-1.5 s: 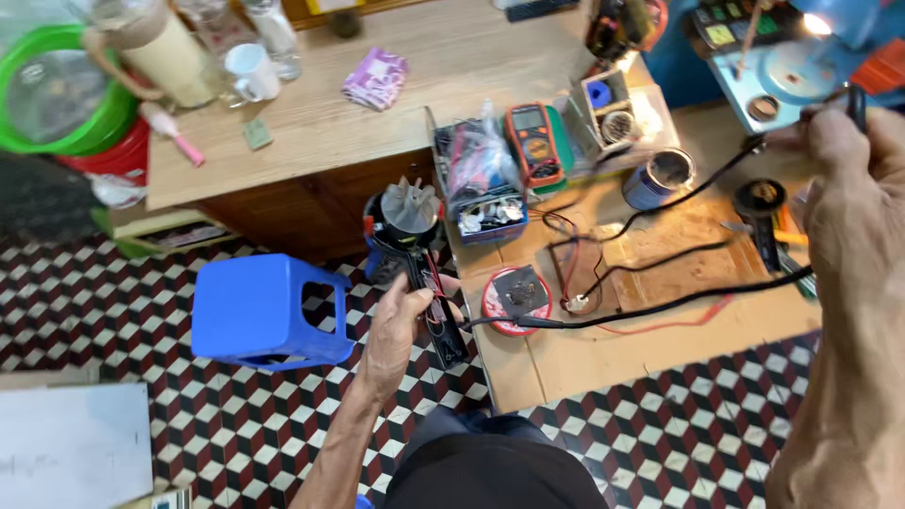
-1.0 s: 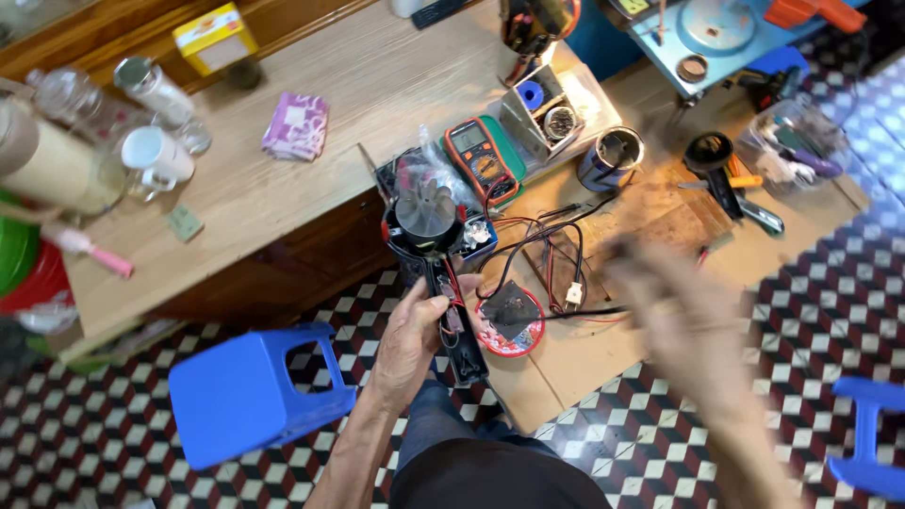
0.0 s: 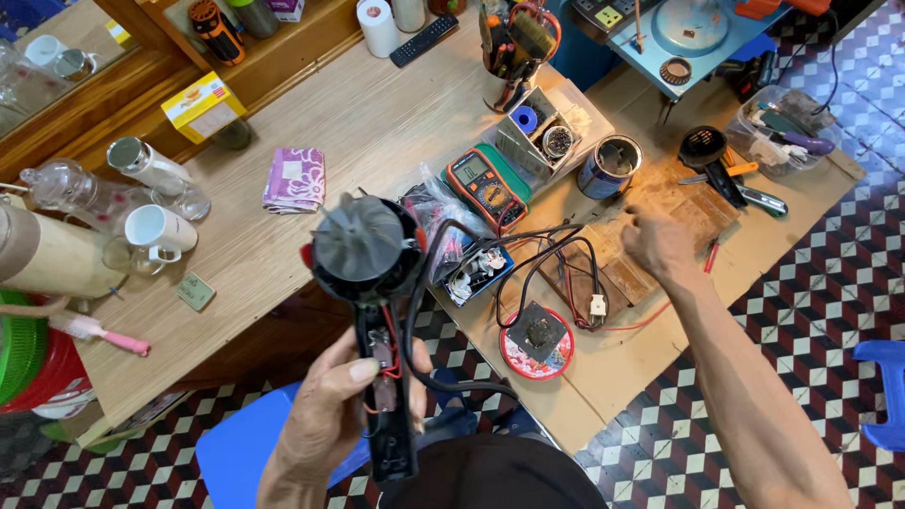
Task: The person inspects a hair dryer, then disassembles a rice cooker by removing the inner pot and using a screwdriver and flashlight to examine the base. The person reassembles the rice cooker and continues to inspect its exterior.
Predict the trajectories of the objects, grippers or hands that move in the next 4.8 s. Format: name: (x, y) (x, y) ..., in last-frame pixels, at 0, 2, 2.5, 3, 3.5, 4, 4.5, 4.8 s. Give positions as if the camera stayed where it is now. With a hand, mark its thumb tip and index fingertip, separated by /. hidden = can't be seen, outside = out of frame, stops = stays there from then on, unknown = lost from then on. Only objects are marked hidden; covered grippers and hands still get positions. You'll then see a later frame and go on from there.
black hair dryer with cord: (368, 283) (361, 262) (218, 87) (275, 26) (293, 69) (345, 108) (361, 124) (358, 125)
left hand: (368, 361)/(410, 336) (360, 315)/(393, 291) (228, 132)/(260, 111) (295, 50)/(310, 54) (319, 79)/(327, 77) (366, 128)/(364, 128) (383, 148)/(372, 141) (390, 149)/(373, 140)

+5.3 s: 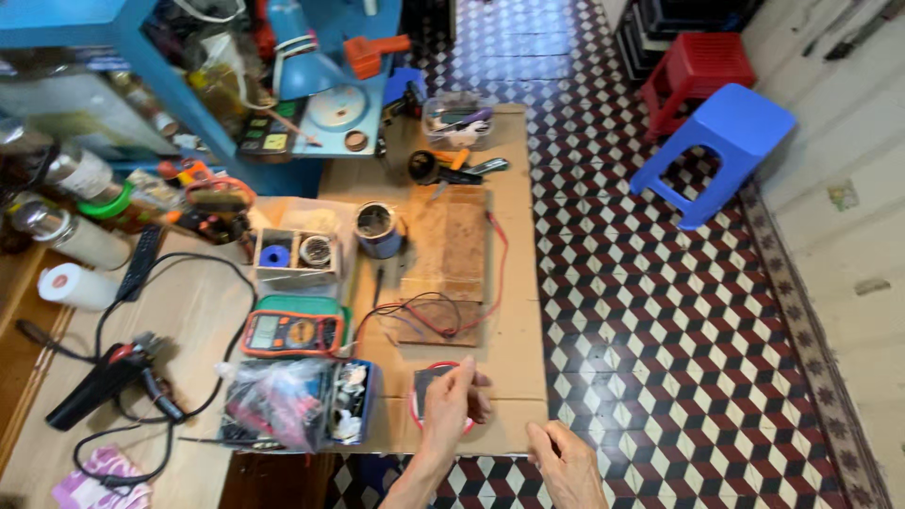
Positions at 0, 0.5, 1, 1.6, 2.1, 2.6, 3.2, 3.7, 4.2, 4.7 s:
left hand: (468, 363)/(484, 377) (653, 335)/(682, 344) (632, 199)/(626, 215) (608, 121)/(617, 138) (616, 54)/(616, 63) outside outside outside outside outside
right hand: (532, 429)/(535, 436) (686, 367)/(685, 337) (724, 185)/(676, 185) (656, 164)/(649, 166) (656, 44)/(647, 53) outside outside outside outside outside

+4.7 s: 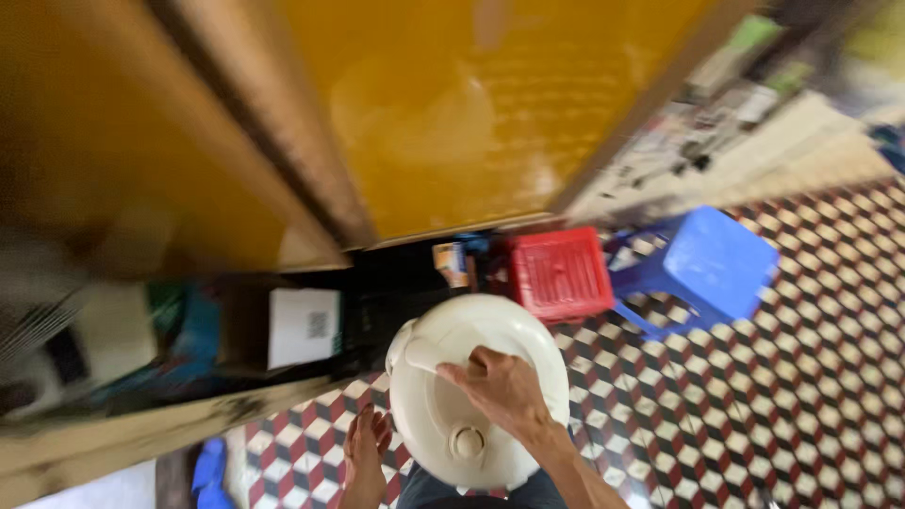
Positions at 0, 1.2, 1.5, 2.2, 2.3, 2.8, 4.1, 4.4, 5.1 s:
white rice cooker with hinged lid: (477, 392) outside outside outside outside outside outside outside outside
left hand: (368, 408)/(376, 404) outside outside outside outside outside outside outside outside
right hand: (454, 379)/(458, 377) outside outside outside outside outside outside outside outside

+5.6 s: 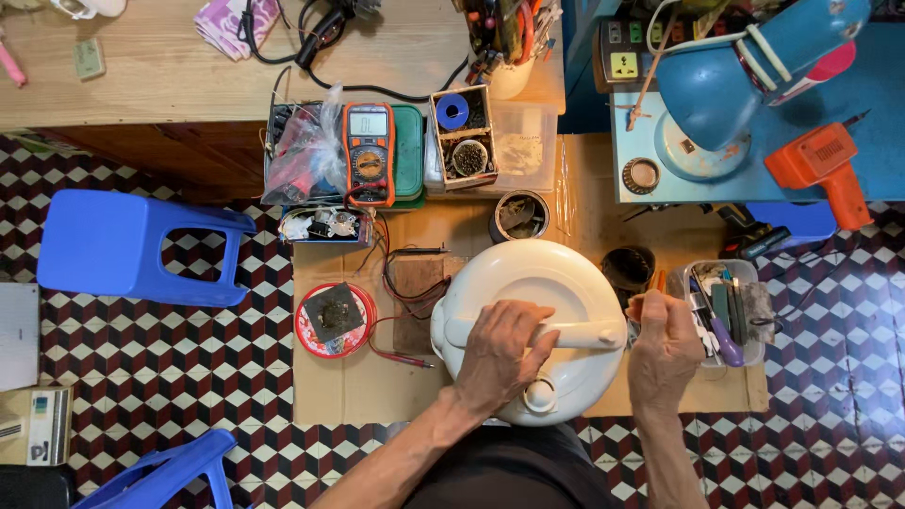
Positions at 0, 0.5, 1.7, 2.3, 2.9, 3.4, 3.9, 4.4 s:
white rice cooker with hinged lid: (530, 332) (476, 336) (478, 290) (493, 289) (489, 290) (485, 297) stops
blue plastic bag: hidden hidden hidden (496, 317) (496, 317) (598, 271) (663, 348) (714, 505)
open blue tin can: (519, 218) (521, 217) (583, 216) stops
left hand: (552, 337)/(540, 315) (513, 304)/(482, 334) (570, 272)/(520, 295) (372, 244)/(413, 277) (221, 287)/(327, 259) (271, 363)/(315, 325) (529, 418)/(523, 413) outside/(688, 423)
right hand: (644, 296)/(630, 301) (542, 221)/(552, 221) (600, 329)/(590, 322) (599, 310)/(582, 310) (482, 331)/(483, 264) (597, 256)/(600, 240) (668, 322)/(649, 295) (692, 474)/(659, 446)

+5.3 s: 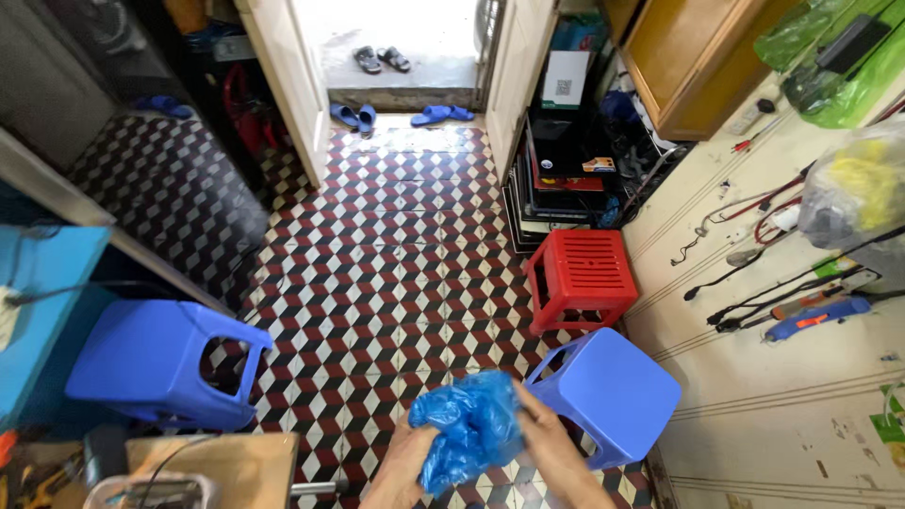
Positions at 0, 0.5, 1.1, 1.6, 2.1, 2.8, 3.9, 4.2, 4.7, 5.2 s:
blue plastic bag: (467, 428) (497, 241) (603, 211) (609, 197) (600, 200) hidden hidden hidden hidden hidden
left hand: (448, 414)/(450, 403) (495, 266)/(498, 261) (534, 206)/(520, 211) (504, 253)/(492, 264) (518, 251)/(511, 264) (448, 215)/(457, 225) outside outside outside outside
right hand: (506, 407)/(493, 381) (500, 299)/(511, 241) (602, 221)/(614, 236) (608, 197)/(613, 212) (609, 184)/(626, 198) (468, 213)/(470, 216) (296, 502)/(304, 501) outside outside outside

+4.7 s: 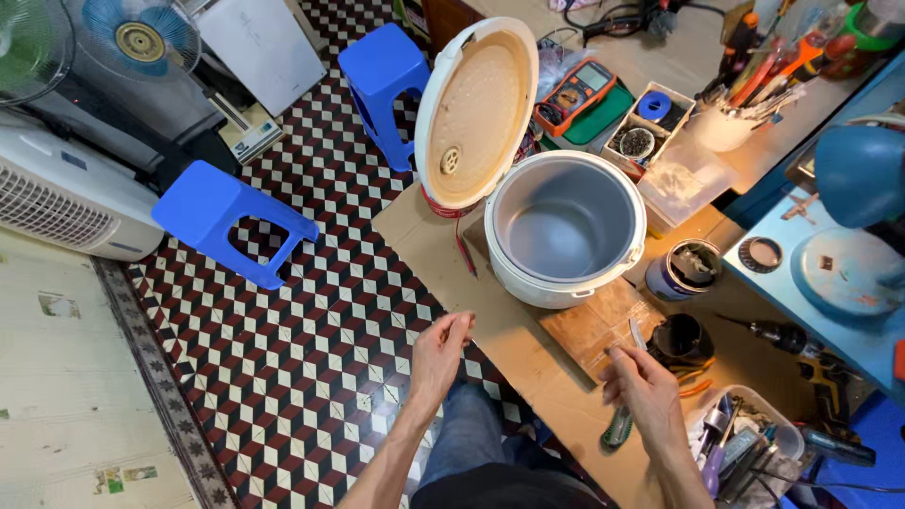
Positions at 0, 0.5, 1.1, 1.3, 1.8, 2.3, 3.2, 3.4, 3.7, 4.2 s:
grey metal inner pot: (566, 222) (560, 214) (566, 205) (580, 191) (584, 177) (583, 181) (755, 327) (776, 415) (764, 451) (759, 450)
left hand: (464, 316)/(472, 314) (487, 247)/(487, 240) (498, 235)/(501, 228) (507, 222)/(511, 208) (497, 198)/(504, 181) (491, 178)/(500, 162) (619, 275)/(630, 269) (643, 360)/(640, 348) (632, 390)/(633, 384) (629, 391)/(631, 389)
right hand: (619, 354)/(606, 354) (641, 260)/(656, 255) (644, 256)/(656, 247) (652, 257)/(666, 248) (631, 254)/(647, 246) (627, 267)/(643, 254) (771, 484)/(805, 478) outside outside outside

